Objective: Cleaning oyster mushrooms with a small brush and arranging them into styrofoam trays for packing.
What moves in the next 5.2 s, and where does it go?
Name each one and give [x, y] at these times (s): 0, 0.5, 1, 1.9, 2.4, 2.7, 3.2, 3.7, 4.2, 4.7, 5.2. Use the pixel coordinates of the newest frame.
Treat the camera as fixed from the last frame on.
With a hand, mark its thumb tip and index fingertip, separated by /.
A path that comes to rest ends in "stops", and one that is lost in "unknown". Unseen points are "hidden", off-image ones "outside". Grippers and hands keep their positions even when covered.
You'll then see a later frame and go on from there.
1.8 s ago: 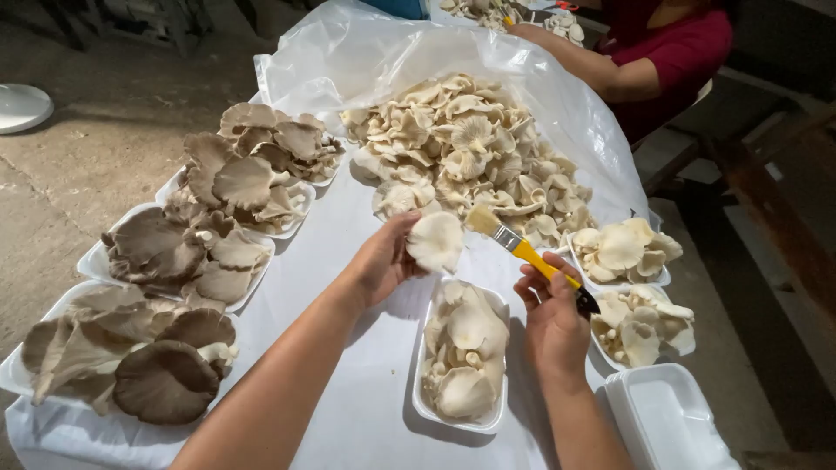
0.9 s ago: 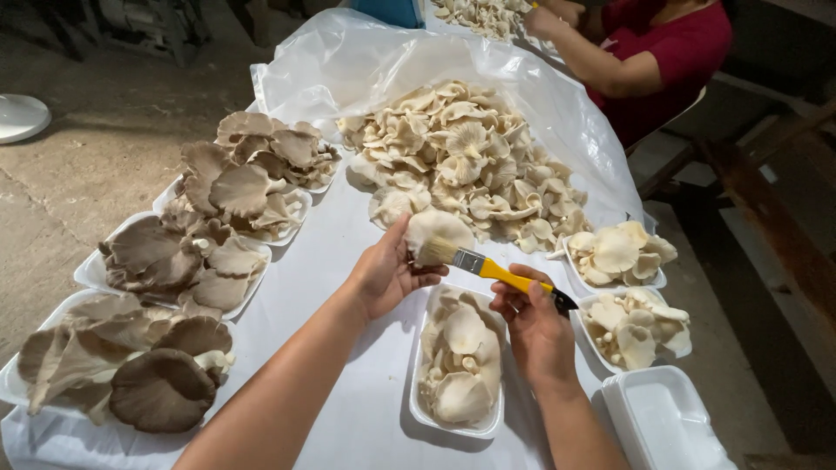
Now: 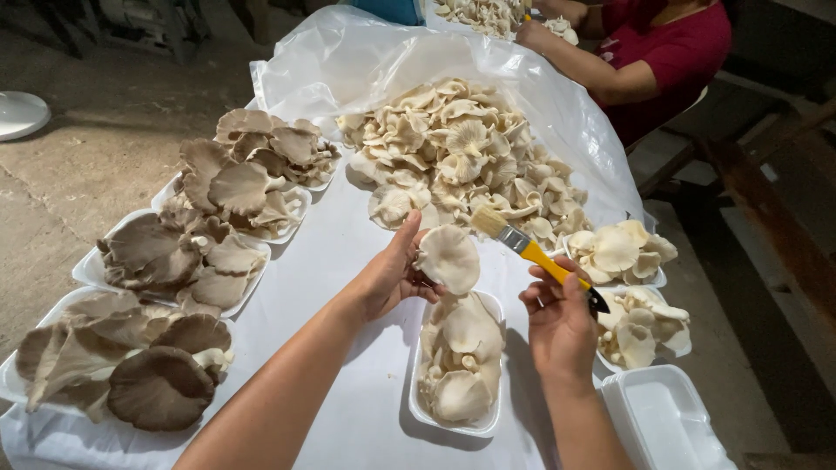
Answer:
yellow-handled brush: [537, 255] [524, 259] [510, 263] [506, 265] [523, 260] [498, 272] [508, 264] [579, 266] [562, 322] [590, 341] [529, 335]
broad white oyster mushroom: [449, 258] [451, 265] [443, 247] [432, 235] [424, 230] [426, 231] [439, 245] [431, 241] [508, 304] [538, 303] [470, 329]
round white oyster mushroom: hidden hidden hidden hidden hidden hidden hidden hidden hidden [463, 333] [455, 275]
left hand: [414, 212]/[457, 238] [429, 223]/[457, 241] [413, 210]/[447, 241] [422, 221]/[433, 226] [419, 223]/[424, 220] [417, 222]/[424, 218] [435, 227]/[445, 229] [432, 242]/[430, 225] [511, 309]/[510, 285] [461, 325]/[460, 319] [451, 271]/[454, 248]
right hand: [573, 278]/[561, 261] [559, 278]/[548, 261] [550, 278]/[538, 262] [549, 281]/[536, 264] [563, 277]/[550, 260] [535, 280]/[522, 267] [548, 277]/[535, 261] [634, 284]/[615, 278] [516, 331]/[523, 304] [558, 311]/[562, 301] [485, 333]/[493, 295]

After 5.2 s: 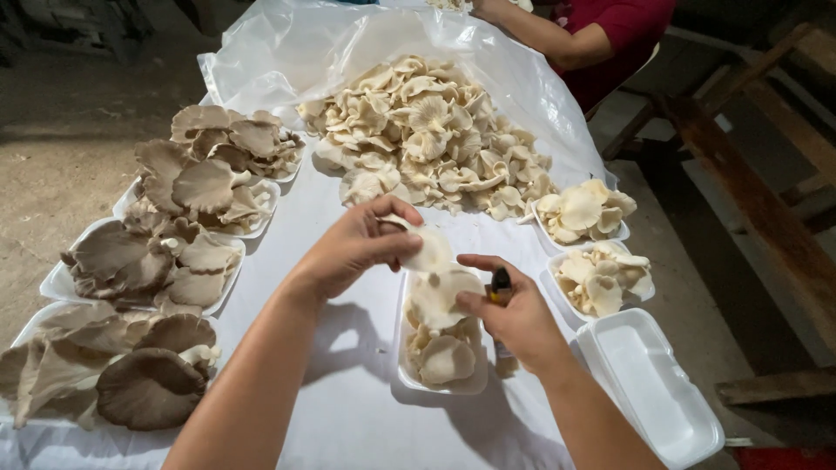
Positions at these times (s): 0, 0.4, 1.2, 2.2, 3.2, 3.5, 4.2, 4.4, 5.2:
yellow-handled brush: [500, 295] [511, 295] [548, 337] [548, 304] [582, 364] [557, 364] [617, 375] [618, 373] [520, 361]
broad white oyster mushroom: [444, 296] [448, 308] [459, 305] [496, 267] [521, 320] [497, 318] [544, 321] [547, 320] [443, 295]
round white oyster mushroom: [425, 247] [449, 278] hidden hidden hidden hidden hidden hidden hidden
left hand: [420, 243]/[421, 221] [446, 272]/[445, 259] [461, 268]/[474, 280] [426, 219]/[438, 209] [450, 373]/[448, 335] [427, 356]/[417, 322] [472, 331]/[460, 328] [482, 326]/[473, 324] [437, 326]/[423, 343]
right hand: [459, 298]/[464, 263] [469, 303]/[471, 279] [507, 333]/[497, 317] [522, 283]/[515, 267] [551, 334]/[541, 321] [527, 334]/[516, 320] [576, 338]/[570, 323] [576, 339]/[574, 321] [511, 358]/[483, 327]

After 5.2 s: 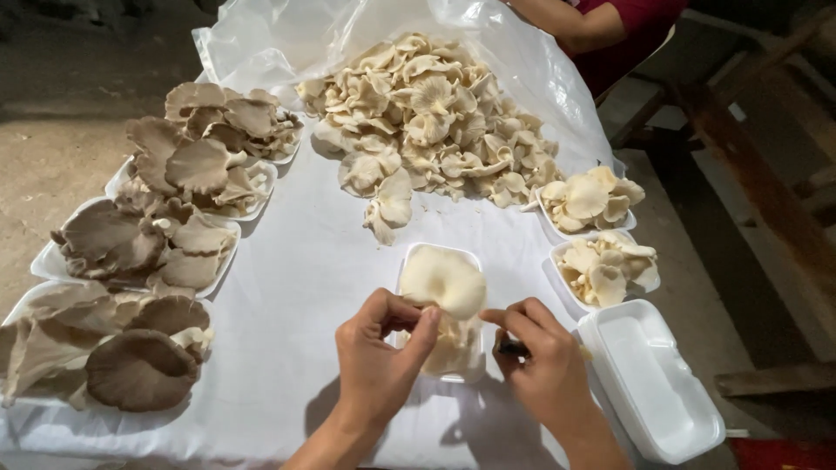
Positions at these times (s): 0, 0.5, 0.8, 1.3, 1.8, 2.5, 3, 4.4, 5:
yellow-handled brush: [520, 349] [504, 330] [549, 312] [526, 283] [509, 287] [515, 286] [499, 296] [698, 364] [829, 441]
broad white oyster mushroom: [441, 279] [439, 278] [458, 288] [452, 281] [444, 280] [472, 282] [448, 272] [452, 278] [580, 354]
foam tray of white mushrooms: [441, 317] [441, 317] [441, 317] [441, 317] [441, 317] [441, 317] [441, 317] [448, 308] [556, 383]
stack of empty foam trays: [645, 384] [645, 384] [645, 384] [645, 384] [645, 384] [645, 384] [645, 384] [657, 379] [751, 417]
single white foam tray: [654, 379] [654, 379] [654, 379] [654, 379] [654, 379] [654, 379] [654, 379] [660, 377] [758, 418]
left hand: [435, 311]/[420, 329] [433, 311]/[418, 330] [456, 326]/[440, 338] [438, 347]/[426, 345] [444, 333]/[453, 284] [465, 321]/[473, 292] [450, 303]/[457, 276] [403, 303]/[403, 270] [530, 351]/[542, 345]
right hand: [510, 346]/[483, 314] [486, 330]/[476, 300] [507, 303]/[491, 276] [479, 281]/[478, 259] [471, 297]/[466, 277] [497, 310]/[483, 281] [480, 303]/[468, 276] [659, 377]/[688, 351] [763, 428]/[777, 439]

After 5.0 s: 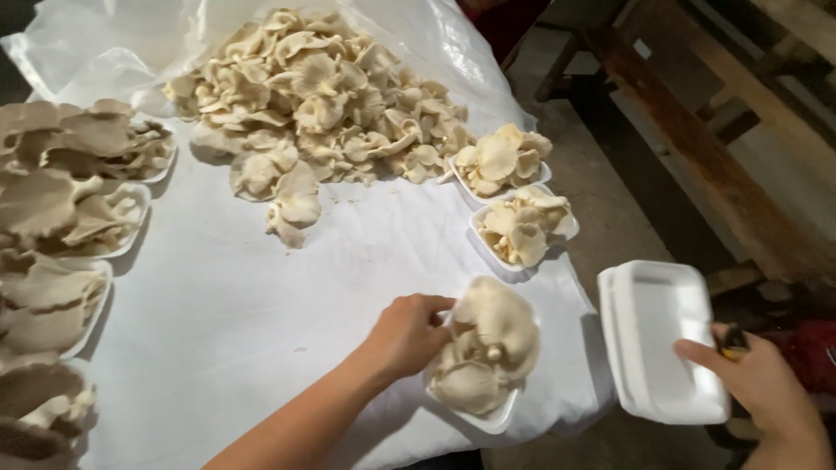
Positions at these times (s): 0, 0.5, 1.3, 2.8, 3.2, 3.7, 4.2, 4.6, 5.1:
yellow-handled brush: [733, 345] [834, 398] [505, 166] [497, 198] [493, 150] [575, 266] [381, 214] [368, 229] [354, 235]
broad white oyster mushroom: [503, 320] [580, 304] [567, 299] stops
foam tray of white mushrooms: [483, 354] [559, 323] [548, 314] stops
stack of empty foam trays: [660, 343] [740, 373] [464, 207] [423, 237] [415, 240] stops
single white foam tray: [670, 341] [758, 373] [467, 201] [437, 229] [449, 192] [330, 336] [319, 348] stops
small slender oyster mushroom: hidden hidden hidden hidden [279, 231] [283, 224] [286, 218] [277, 215] [288, 215]
left hand: [456, 327]/[470, 318] [506, 291]/[510, 290] [375, 258]/[376, 252] [385, 266]/[379, 241] [369, 244]/[375, 232] [297, 267]/[323, 259] [282, 225]/[300, 213] [254, 225]/[263, 217] [265, 226]/[275, 215]
right hand: [680, 346]/[693, 352] [759, 373]/[774, 395] [479, 207]/[505, 187] [463, 214]/[481, 208] [480, 192]/[486, 170] [590, 180]/[540, 179] [365, 206]/[363, 190] [363, 230]/[361, 212] [352, 233]/[346, 221]

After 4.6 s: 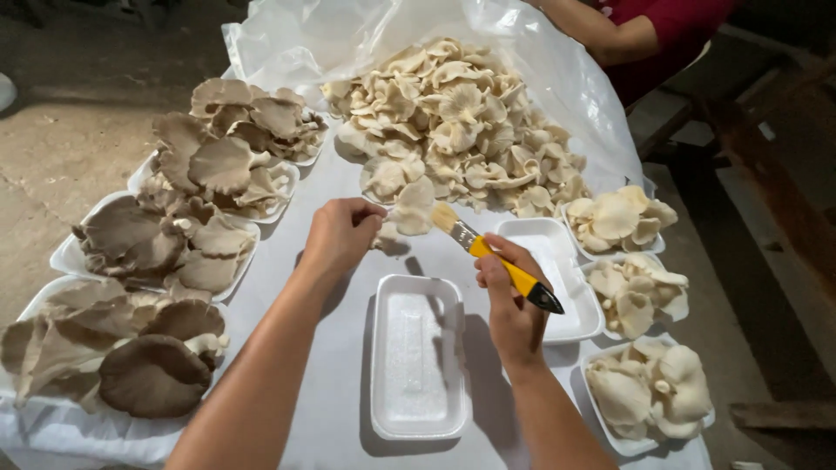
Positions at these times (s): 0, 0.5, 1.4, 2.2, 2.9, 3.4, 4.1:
yellow-handled brush: [494, 257] [476, 259] [482, 260] [497, 257] [476, 260] [484, 259] [473, 264]
small slender oyster mushroom: [396, 219] [411, 222] [408, 222] [412, 221] stops
left hand: [376, 224]/[384, 218] [391, 228]/[400, 220] [382, 229]/[393, 222] [382, 227]/[393, 220] [390, 228]/[399, 223] [386, 225]/[396, 219] [394, 229]/[404, 223]
right hand: [491, 258]/[489, 239] [476, 257]/[469, 243] [484, 259]/[478, 248] [496, 255]/[489, 245] [480, 261]/[473, 249] [486, 259]/[479, 249] [476, 262]/[468, 252]

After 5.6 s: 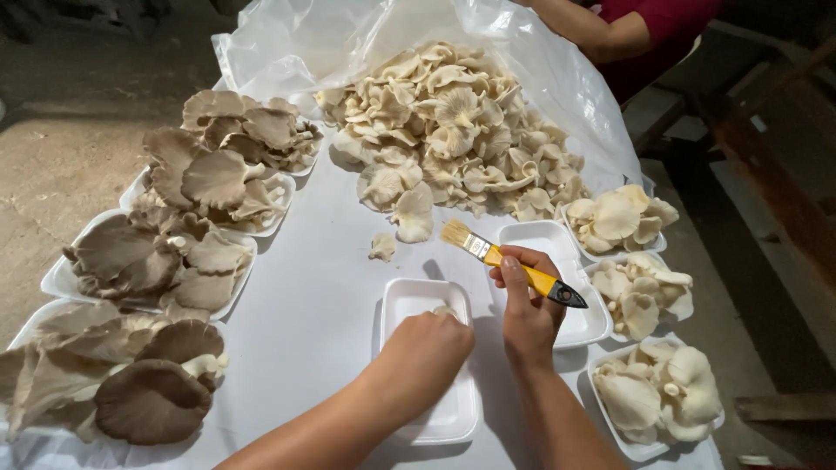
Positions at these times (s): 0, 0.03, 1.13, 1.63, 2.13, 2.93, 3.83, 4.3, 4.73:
yellow-handled brush: [509, 262] [509, 263] [490, 267] [490, 261] [484, 262] [481, 265] [501, 259] [498, 253] [491, 259]
tiny white oyster mushroom: [381, 247] [381, 247] [411, 229] [415, 234] [418, 236] [410, 231] [409, 224] [418, 232] [420, 234]
left hand: [440, 351]/[442, 360] [447, 355]/[442, 364] [400, 237]/[408, 230] [405, 240]/[417, 231] [409, 242]/[420, 232] [397, 235]/[408, 229] [393, 221]/[406, 222] [406, 224]/[420, 226] [417, 239]/[426, 226]
right hand: [511, 258]/[502, 255] [511, 258]/[502, 255] [491, 263]/[481, 256] [493, 260]/[486, 249] [485, 263]/[478, 248] [489, 266]/[479, 256] [509, 256]/[498, 247] [505, 253]/[495, 244] [499, 257]/[488, 248]

